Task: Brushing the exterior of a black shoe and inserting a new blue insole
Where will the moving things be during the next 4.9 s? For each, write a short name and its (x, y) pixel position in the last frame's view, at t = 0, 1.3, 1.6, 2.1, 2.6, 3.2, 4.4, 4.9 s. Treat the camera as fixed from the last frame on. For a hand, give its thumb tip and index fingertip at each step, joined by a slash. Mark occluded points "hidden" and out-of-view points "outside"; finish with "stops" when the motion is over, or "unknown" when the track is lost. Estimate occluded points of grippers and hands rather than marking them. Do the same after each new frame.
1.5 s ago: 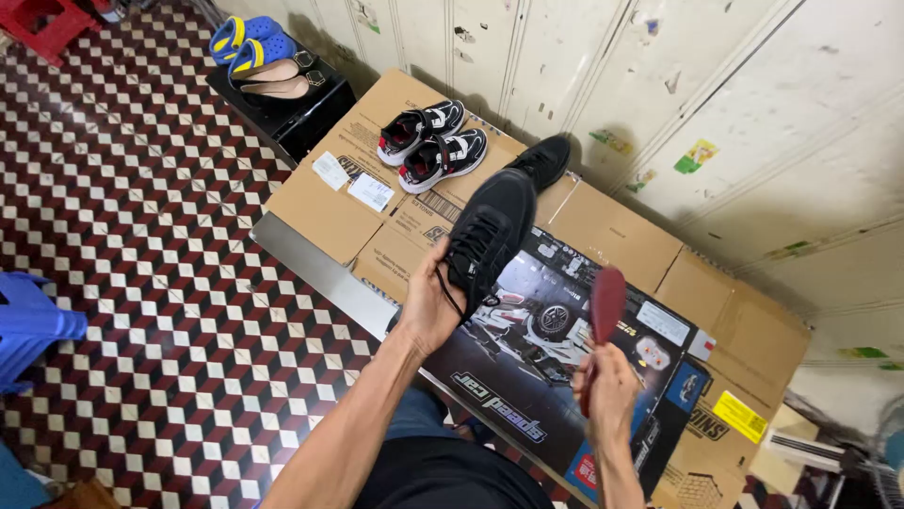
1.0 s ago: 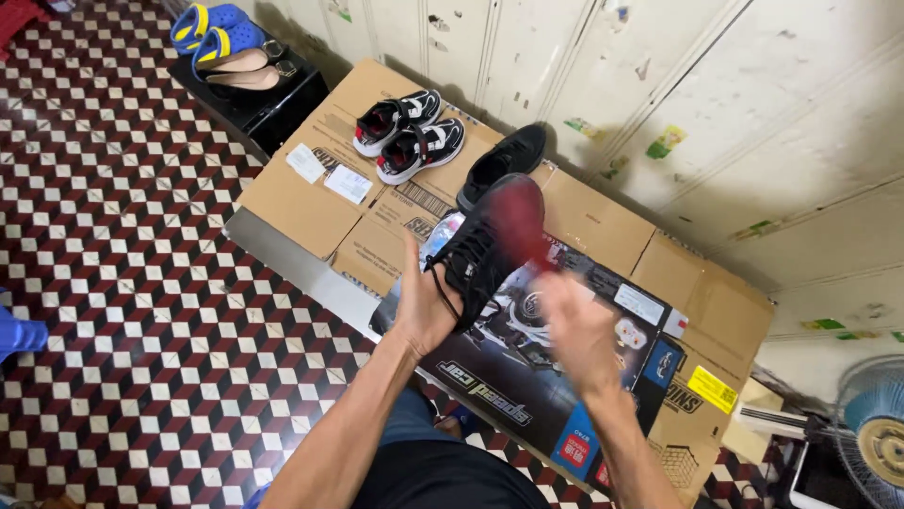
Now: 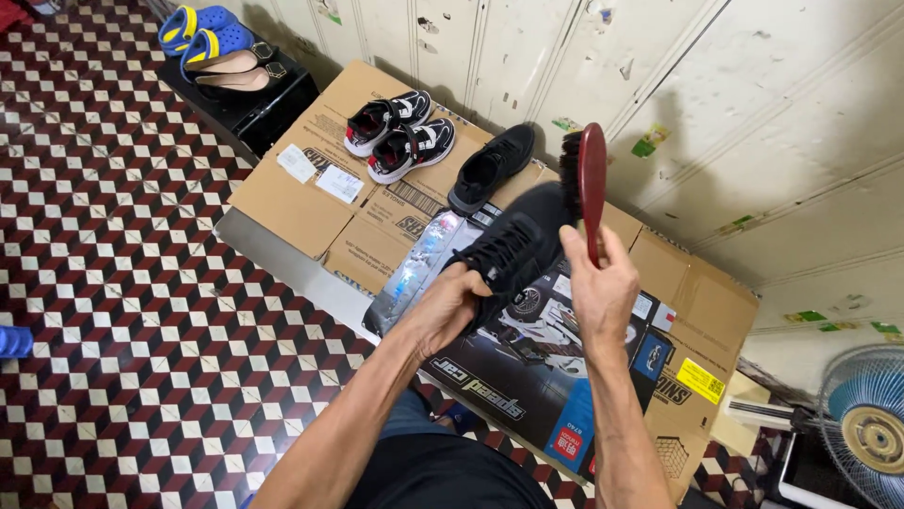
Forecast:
black lace-up sneaker: (511, 252) (519, 254) (512, 257) (465, 249) (437, 245) (462, 243) (466, 263) (463, 252)
red shoe brush: (589, 187) (560, 245) (540, 259) (509, 236) (501, 239) (456, 251) (516, 274) (612, 247)
left hand: (507, 285)/(501, 268) (486, 233)/(516, 243) (477, 238)/(507, 250) (510, 288)/(495, 289) (434, 287)/(452, 267) (478, 284)/(458, 302) (481, 300)/(483, 301) (481, 270)/(487, 280)
right hand: (562, 231)/(581, 228) (559, 304)/(568, 299) (565, 302)/(576, 293) (526, 295)/(531, 278) (523, 291)/(524, 294) (492, 289)/(503, 294) (534, 323)/(534, 334) (604, 291)/(602, 307)

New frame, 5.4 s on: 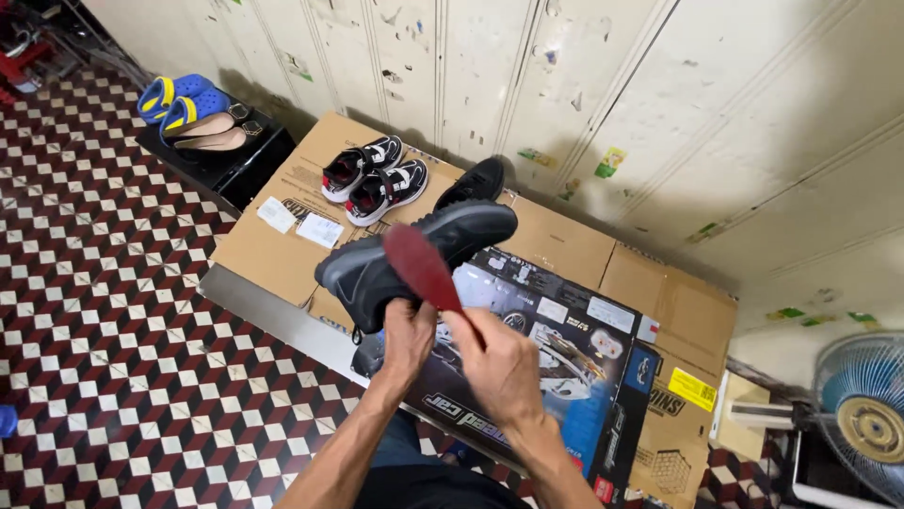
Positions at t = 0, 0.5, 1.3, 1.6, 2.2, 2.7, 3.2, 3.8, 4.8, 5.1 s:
black lace-up sneaker: (431, 247) (415, 196) (434, 189) (434, 166) (410, 163) (436, 197) (454, 178) (449, 197) (438, 171) (454, 194)
red shoe brush: (427, 276) (533, 163) (484, 112) (406, 234) (438, 156) (521, 180) (447, 187) (469, 135) (454, 252) (478, 241)
left hand: (434, 294)/(441, 297) (398, 181)/(401, 210) (389, 164)/(419, 178) (392, 157)/(415, 162) (412, 128)/(415, 181) (418, 161)/(412, 191) (445, 174)/(462, 183) (437, 186)/(454, 198) (441, 159)/(457, 164) (428, 150)/(446, 179)
right hand: (451, 317)/(456, 330) (526, 217)/(515, 235) (481, 182)/(475, 200) (416, 288)/(407, 310) (459, 209)/(463, 226) (516, 227)/(514, 244) (445, 243)/(438, 269) (469, 190)/(469, 211) (471, 275)/(450, 281) (473, 287)/(451, 295)

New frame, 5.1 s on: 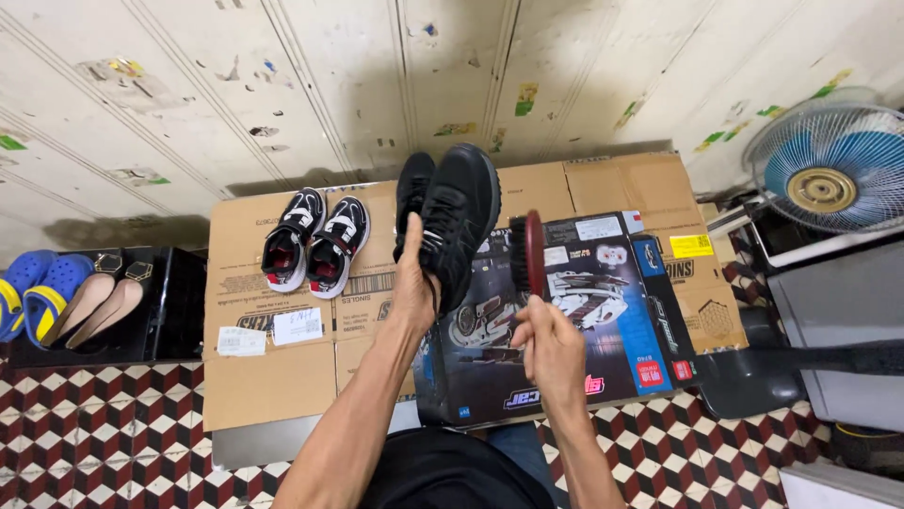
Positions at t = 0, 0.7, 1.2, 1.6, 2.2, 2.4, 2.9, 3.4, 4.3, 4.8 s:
black lace-up sneaker: (456, 226) (482, 267) (467, 317) (460, 331) (466, 323) (461, 325) (463, 320) (473, 316) (466, 308) (469, 298)
red shoe brush: (531, 263) (520, 233) (541, 314) (532, 312) (522, 310) stops
blue and black insole: hidden hidden hidden hidden hidden hidden hidden hidden (426, 338) (418, 359)
left hand: (415, 202)/(430, 213) (399, 236)/(485, 246) (436, 311)/(455, 316) (432, 331)/(448, 338) (451, 336)/(457, 336) (431, 351)/(437, 340) (438, 363)/(428, 366) (423, 355)/(422, 344) (407, 344)/(410, 333) (421, 355)/(424, 353)
right hand: (537, 302)/(516, 320) (522, 272)/(534, 289) (541, 344)/(542, 344) (525, 338)/(532, 323) (485, 329)/(484, 327) (497, 304)/(505, 293) (445, 357)/(437, 356) (444, 355)/(432, 342) (442, 333)/(438, 327) (424, 350)/(419, 341)

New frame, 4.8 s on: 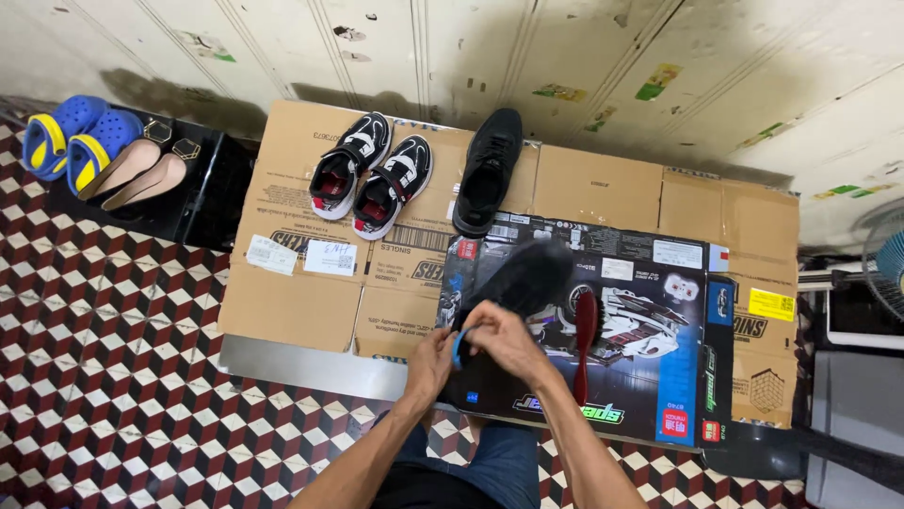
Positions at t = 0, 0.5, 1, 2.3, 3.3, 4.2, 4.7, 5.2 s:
black lace-up sneaker: (520, 286) (506, 245) (503, 289) stops
red shoe brush: (585, 334) (585, 334) (585, 334) (600, 340) (662, 281) (706, 332) (691, 274) (614, 306)
blue and black insole: (459, 346) (497, 342) (520, 338) (570, 293) (538, 335) (607, 310) (592, 336) (552, 330)
left hand: (458, 335)/(460, 332) (464, 317)/(476, 349) (512, 319)/(531, 308) (590, 332)/(580, 329) (520, 362)/(513, 369) (644, 345)/(623, 337) (564, 355)/(549, 348) (525, 349)/(522, 348)
right hand: (468, 339)/(465, 328) (518, 400)/(513, 392) (537, 418)/(529, 411) (582, 359)/(599, 365) (643, 311)/(644, 323) (657, 361)/(670, 374) (678, 309)/(681, 304) (624, 337)/(621, 342)

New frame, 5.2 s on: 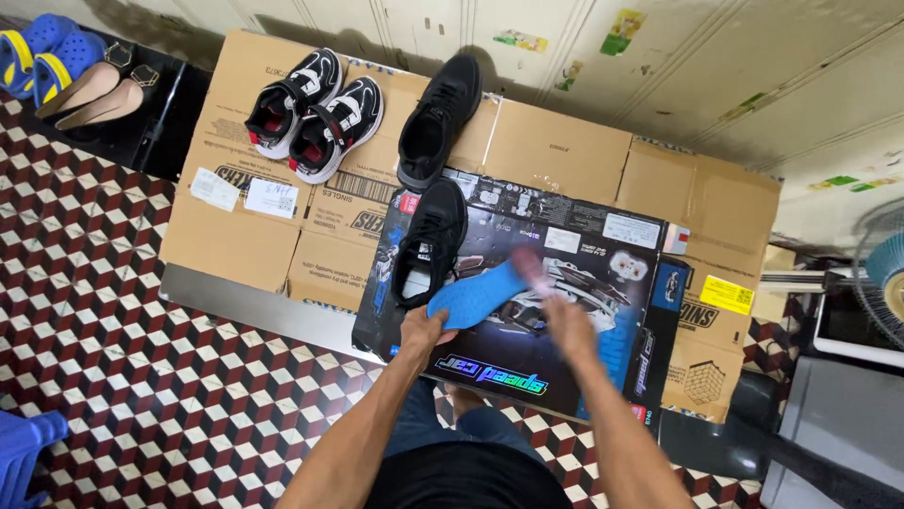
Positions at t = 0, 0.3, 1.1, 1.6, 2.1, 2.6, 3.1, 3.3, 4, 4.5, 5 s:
red shoe brush: (534, 276) (508, 297) (538, 289) (586, 273) (623, 276) (607, 310) (585, 284) (574, 273) (551, 276) (519, 329) (550, 272)
blue and black insole: (477, 296) (477, 294) (488, 304) (499, 299) (497, 292) (557, 299) (544, 340) (530, 318) (498, 300) (503, 299) (469, 296)
left hand: (444, 312)/(445, 311) (449, 308)/(446, 307) (450, 346)/(468, 322) (451, 349)/(468, 322) (476, 346)/(477, 322) (540, 347)/(532, 314) (502, 338)/(498, 329) (486, 332)/(487, 328) (466, 319)/(464, 322) (464, 318)/(459, 319) (448, 325)/(455, 322)
right hand: (541, 309)/(542, 315) (531, 321)/(529, 320) (547, 323)/(545, 325) (575, 304)/(571, 309) (616, 309)/(615, 319) (572, 346)/(582, 346) (598, 333)/(592, 322) (574, 315)/(578, 317) (555, 319)/(551, 314) (546, 352)/(543, 350) (550, 305)/(559, 289)

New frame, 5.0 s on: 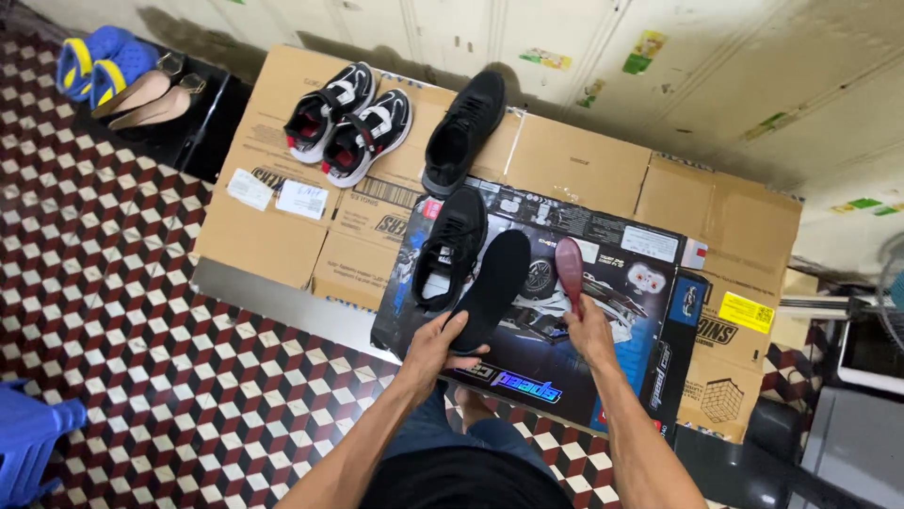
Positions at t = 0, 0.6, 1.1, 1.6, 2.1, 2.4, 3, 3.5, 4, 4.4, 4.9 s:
black lace-up sneaker: (449, 249) (449, 249) (449, 249) (449, 249) (449, 249) (449, 249) (449, 249) (449, 249) (449, 249) (449, 249) (430, 211)
red shoe brush: (569, 276) (556, 276) (545, 276) stops
blue and black insole: (490, 290) (479, 219) (496, 191) (474, 199) (422, 226) (402, 253) (408, 264) (412, 261) (423, 263) (420, 284) (413, 322)
left hand: (469, 316)/(475, 315) (447, 320)/(446, 277) (416, 286)/(436, 277) (423, 297)/(432, 295) (384, 281)/(389, 259) (386, 260)/(389, 257) (397, 269)/(397, 268) (409, 271)/(411, 286) (417, 239)/(418, 257) (406, 224)/(422, 228) (429, 259)/(425, 242)
right hand: (568, 310)/(578, 295) (471, 231)/(477, 224) (505, 219)/(505, 222) (474, 212)/(477, 211) (423, 242)/(420, 240) (430, 262)/(425, 261) (429, 261)/(427, 262) (408, 304)/(437, 246) (418, 299)/(438, 263) (421, 310)/(437, 287) (410, 330)/(426, 334)

